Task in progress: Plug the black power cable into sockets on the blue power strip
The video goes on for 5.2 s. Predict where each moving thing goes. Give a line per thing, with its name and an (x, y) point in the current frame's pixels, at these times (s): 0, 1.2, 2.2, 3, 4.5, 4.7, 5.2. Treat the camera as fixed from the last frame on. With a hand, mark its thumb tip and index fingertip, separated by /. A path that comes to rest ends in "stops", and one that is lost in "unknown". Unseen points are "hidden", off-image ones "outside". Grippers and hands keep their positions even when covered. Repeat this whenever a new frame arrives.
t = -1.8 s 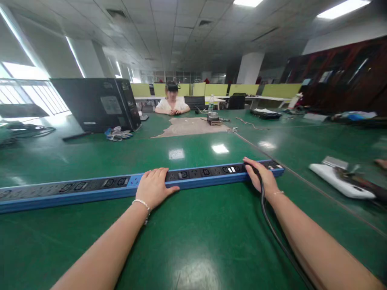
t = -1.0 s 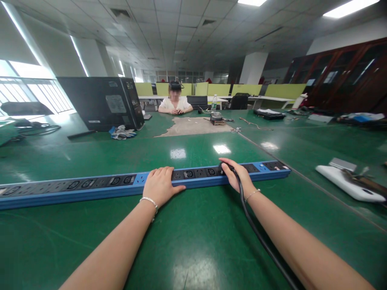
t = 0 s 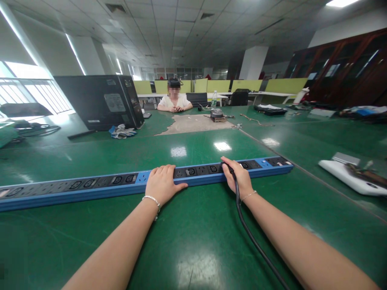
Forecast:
black power cable: (241, 217) (188, 221) (181, 225) (181, 224) (126, 234) stops
left hand: (186, 184)/(176, 168) (176, 176)/(176, 169) (176, 176)/(176, 166) (181, 175)/(184, 166) (144, 178)/(146, 170) (146, 183)/(146, 170) (146, 179)/(146, 171)
right hand: (224, 165)/(219, 160) (175, 165)/(173, 162) (178, 176)/(175, 164) (191, 183)/(183, 168) (190, 181)/(181, 172) stops

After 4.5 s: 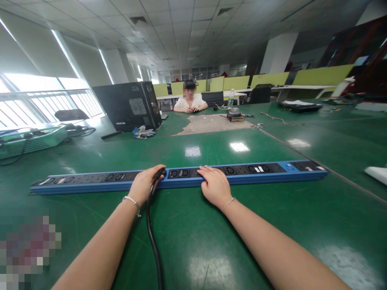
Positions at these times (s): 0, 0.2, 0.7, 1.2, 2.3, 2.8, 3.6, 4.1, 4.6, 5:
black power cable: (149, 224) (151, 226) (151, 226) (143, 220) (111, 230) (115, 234) (116, 232) (109, 230) (143, 228) (144, 229)
left hand: (163, 176)/(165, 168) (165, 180)/(165, 169) (165, 177)/(165, 169) (142, 164)/(139, 156) (128, 175)/(128, 167) (131, 180)/(131, 171) (131, 180)/(131, 171) (127, 173)/(126, 165) (159, 174)/(160, 165) (160, 174)/(162, 165)

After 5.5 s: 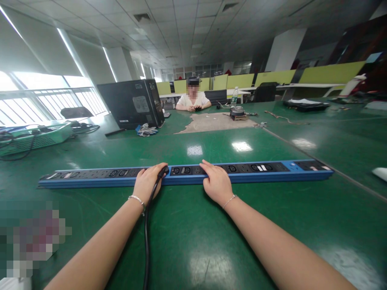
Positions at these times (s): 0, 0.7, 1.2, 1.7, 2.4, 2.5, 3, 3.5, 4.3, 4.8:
black power cable: (146, 224) (148, 229) (148, 219) (179, 217) (188, 219) (188, 218) (189, 216) (190, 215) stops
left hand: (164, 174)/(167, 166) (167, 173)/(168, 166) (170, 168)/(170, 161) (197, 165)/(197, 159) (200, 169)/(201, 161) (201, 169)/(202, 161) (200, 171)/(201, 162) (195, 172)/(199, 166) (195, 176)/(194, 166) (193, 170)/(193, 166)
right hand: (209, 178)/(200, 166) (212, 178)/(204, 166) (211, 177)/(204, 166) (209, 177)/(203, 166) (210, 177)/(203, 165) (210, 177)/(203, 164) (209, 176)/(201, 161) (202, 178)/(194, 164) (201, 174)/(192, 165) (196, 170)/(191, 164)

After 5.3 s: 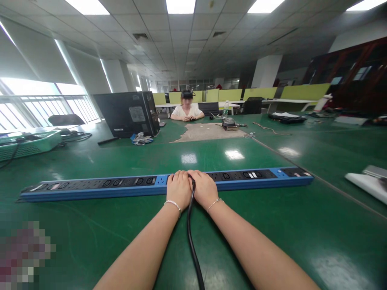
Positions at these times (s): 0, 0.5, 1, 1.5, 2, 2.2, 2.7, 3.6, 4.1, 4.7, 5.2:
black power cable: (189, 227) (190, 226) (268, 224) (262, 223) (255, 228) (253, 229) (262, 225) (303, 232) (299, 226) (295, 219) (293, 220)
left hand: (189, 178)/(188, 174) (190, 180)/(189, 174) (201, 186)/(188, 173) stops
right hand: (190, 178)/(186, 173) (190, 172)/(188, 165) (243, 166)/(238, 163) (239, 170)/(234, 166) (235, 174)/(230, 169) (236, 174)/(230, 169) (243, 166)/(240, 164) (271, 167)/(267, 166) unknown

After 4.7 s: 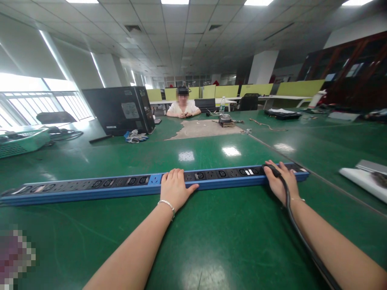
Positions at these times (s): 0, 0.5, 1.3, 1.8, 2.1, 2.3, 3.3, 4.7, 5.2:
black power cable: (291, 216) (289, 216) (312, 225) (314, 227) (312, 227) (311, 230) (307, 229) (298, 234) (300, 230)
right hand: (265, 168)/(263, 163) (265, 168)/(262, 164) (279, 164)/(274, 161) (276, 166)/(273, 165) (277, 168)/(273, 163) (277, 168)/(274, 164) (269, 165)/(266, 163) (266, 169)/(264, 166) (269, 167)/(265, 167)

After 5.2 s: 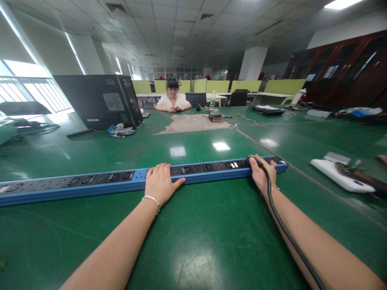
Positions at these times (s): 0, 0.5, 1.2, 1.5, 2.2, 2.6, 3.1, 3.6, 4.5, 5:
black power cable: (276, 214) (279, 213) (239, 217) (239, 220) (242, 221) (243, 211) (211, 218) (186, 219) (178, 222) (178, 221)
left hand: (183, 179)/(172, 166) (183, 179)/(172, 166) (183, 179)/(171, 166) (184, 179)/(171, 166) (184, 179)/(171, 166) (183, 178)/(171, 166) (176, 181)/(172, 167) (174, 178)/(172, 169) (176, 175)/(182, 165) (179, 173)/(182, 165)
right hand: (252, 159)/(249, 159) (252, 154)/(248, 151) (219, 163)/(219, 158) (219, 164)/(219, 159) (220, 163)/(219, 160) (225, 158)/(223, 155) (183, 164)/(181, 164) (172, 164)/(176, 165) (186, 184)/(180, 168) (188, 180)/(180, 168)

